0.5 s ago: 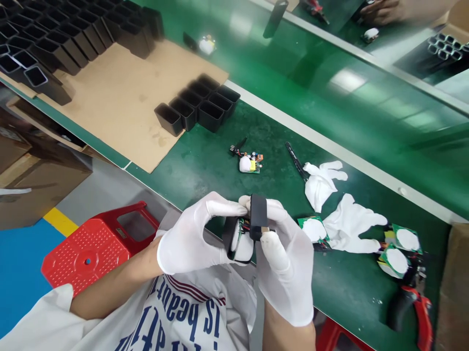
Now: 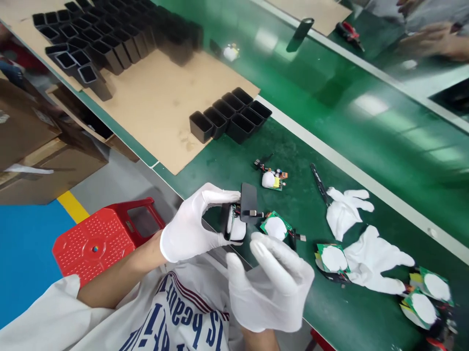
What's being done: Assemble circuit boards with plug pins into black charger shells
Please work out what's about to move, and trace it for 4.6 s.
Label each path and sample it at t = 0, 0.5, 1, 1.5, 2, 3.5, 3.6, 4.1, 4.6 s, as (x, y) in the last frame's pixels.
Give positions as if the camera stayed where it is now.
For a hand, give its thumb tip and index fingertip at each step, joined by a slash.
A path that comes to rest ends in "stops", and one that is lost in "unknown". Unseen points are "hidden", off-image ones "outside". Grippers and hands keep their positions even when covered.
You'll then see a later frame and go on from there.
black charger shell: (228, 222) (172, 153) (164, 146) (167, 143) (171, 148) (165, 150) (168, 144) (169, 163) (164, 149)
circuit board with plug cap: (240, 220) (177, 139) (171, 135) (171, 133) (181, 129) (170, 140) (172, 138) (164, 154) (168, 138)
left hand: (242, 238)/(237, 198) (174, 157)/(166, 136) (169, 149)/(161, 130) (168, 147)/(159, 131) (183, 161)/(158, 129) (174, 153)/(161, 142) (177, 157)/(162, 141) (170, 180)/(165, 148) (181, 151)/(167, 141)
right hand: (231, 247)/(257, 244) (180, 158)/(167, 141) (172, 150)/(163, 138) (169, 152)/(160, 137) (183, 149)/(179, 136) (169, 149)/(166, 139) (173, 145)/(170, 130) (157, 145)/(154, 124) (166, 143)/(160, 136)

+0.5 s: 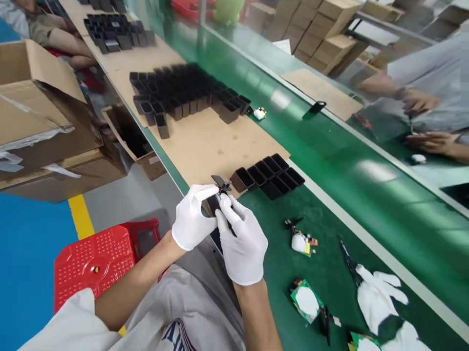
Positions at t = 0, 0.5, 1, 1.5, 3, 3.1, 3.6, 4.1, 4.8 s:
black charger shell: (214, 203) (206, 192) (210, 192) (215, 199) (204, 195) (208, 191) (206, 209) (205, 196) (206, 196)
circuit board with plug cap: (223, 193) (215, 186) (218, 186) (228, 184) (211, 187) (213, 186) (207, 203) (212, 188) (212, 188)
left hand: (213, 204)/(215, 189) (208, 194)/(208, 179) (209, 195)/(207, 181) (218, 210)/(208, 180) (208, 197)/(201, 187) (210, 200)/(202, 185) (203, 225)/(207, 195) (218, 199)/(207, 187) (215, 199)/(207, 189)
right hand: (222, 210)/(216, 195) (214, 200)/(209, 188) (214, 202)/(210, 189) (228, 205)/(225, 191) (211, 198)/(210, 188) (217, 196)/(218, 183) (209, 199)/(209, 178) (213, 195)/(210, 188) (210, 194)/(209, 190)

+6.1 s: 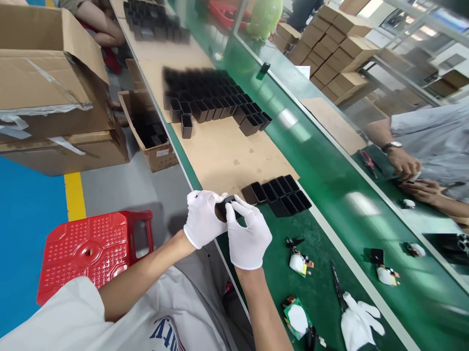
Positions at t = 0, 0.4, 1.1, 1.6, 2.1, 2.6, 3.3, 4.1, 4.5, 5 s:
black charger shell: (223, 210) (222, 211) (217, 209) (220, 210) (219, 210) (228, 203) (228, 203) (285, 253) (356, 310) (405, 284)
left hand: (226, 208)/(222, 204) (224, 212)/(221, 204) (221, 207)/(217, 203) (224, 213)/(218, 201) (223, 211)/(218, 201) (228, 221)/(208, 182) (228, 222)/(215, 185) (225, 220)/(218, 193) (311, 298)/(341, 274) (377, 282)/(384, 265)
right hand: (231, 204)/(230, 204) (228, 212)/(227, 205) (224, 210)/(222, 200) (229, 208)/(226, 205) (223, 211)/(223, 202) (236, 205)/(236, 199) (232, 203)/(237, 200) (275, 239)/(262, 229) (334, 290)/(346, 289) (416, 269)/(410, 263)

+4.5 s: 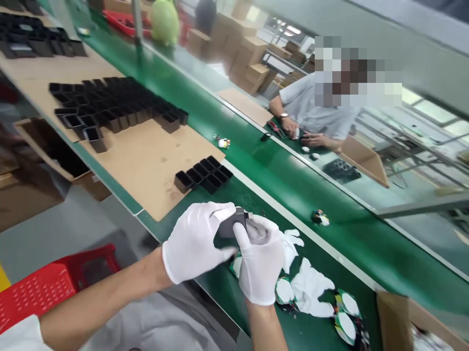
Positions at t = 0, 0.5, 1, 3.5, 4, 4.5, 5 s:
black charger shell: (231, 225) (295, 199) (283, 184) (251, 170) stops
black charger shell: (183, 181) (183, 181) (183, 181) (234, 275) (238, 270) hidden hidden
circuit board with plug cap: (320, 217) (320, 217) (320, 217) hidden (290, 312) (265, 301) (256, 296)
left hand: (228, 236)/(235, 208) (285, 206)/(286, 193) (283, 187)/(279, 181) (216, 282)/(244, 252) (247, 264)/(229, 270) unknown
right hand: (235, 221)/(250, 218) (298, 186)/(298, 184) (300, 191)/(302, 188) unknown

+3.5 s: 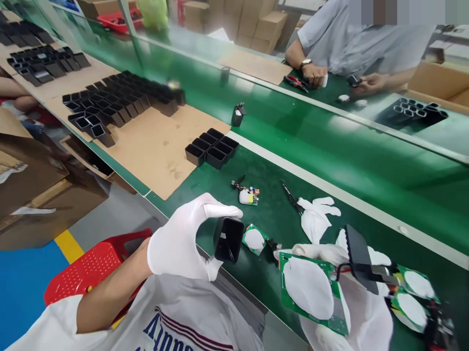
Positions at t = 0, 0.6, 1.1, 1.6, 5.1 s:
black charger shell: (229, 240) (239, 237) hidden hidden hidden
circuit board with plug cap: hidden (309, 283) (270, 268) (261, 263) (248, 245)
left hand: (216, 250)/(240, 215) (254, 233)/(229, 237) unknown

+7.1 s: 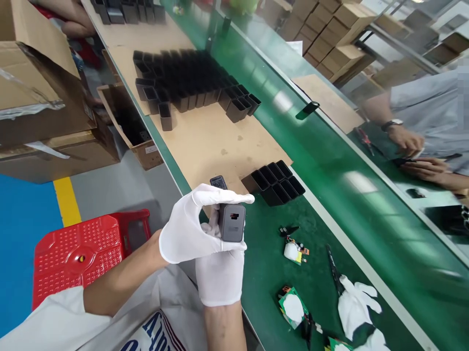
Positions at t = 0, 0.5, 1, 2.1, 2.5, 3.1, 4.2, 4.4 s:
black charger shell: (233, 222) (219, 190) (218, 191) (215, 194) (216, 193) (215, 196) (213, 198) (220, 197)
circuit board with plug cap: (219, 185) (225, 183) (224, 187) (221, 185) (223, 184) (223, 188) (219, 190) (228, 189)
left hand: (244, 242)/(246, 201) (212, 203)/(213, 176) (215, 200)/(218, 182) (217, 192)/(216, 189) (220, 188)/(215, 188) (219, 195)/(215, 192) (219, 203)/(217, 199) (221, 203)/(221, 186)

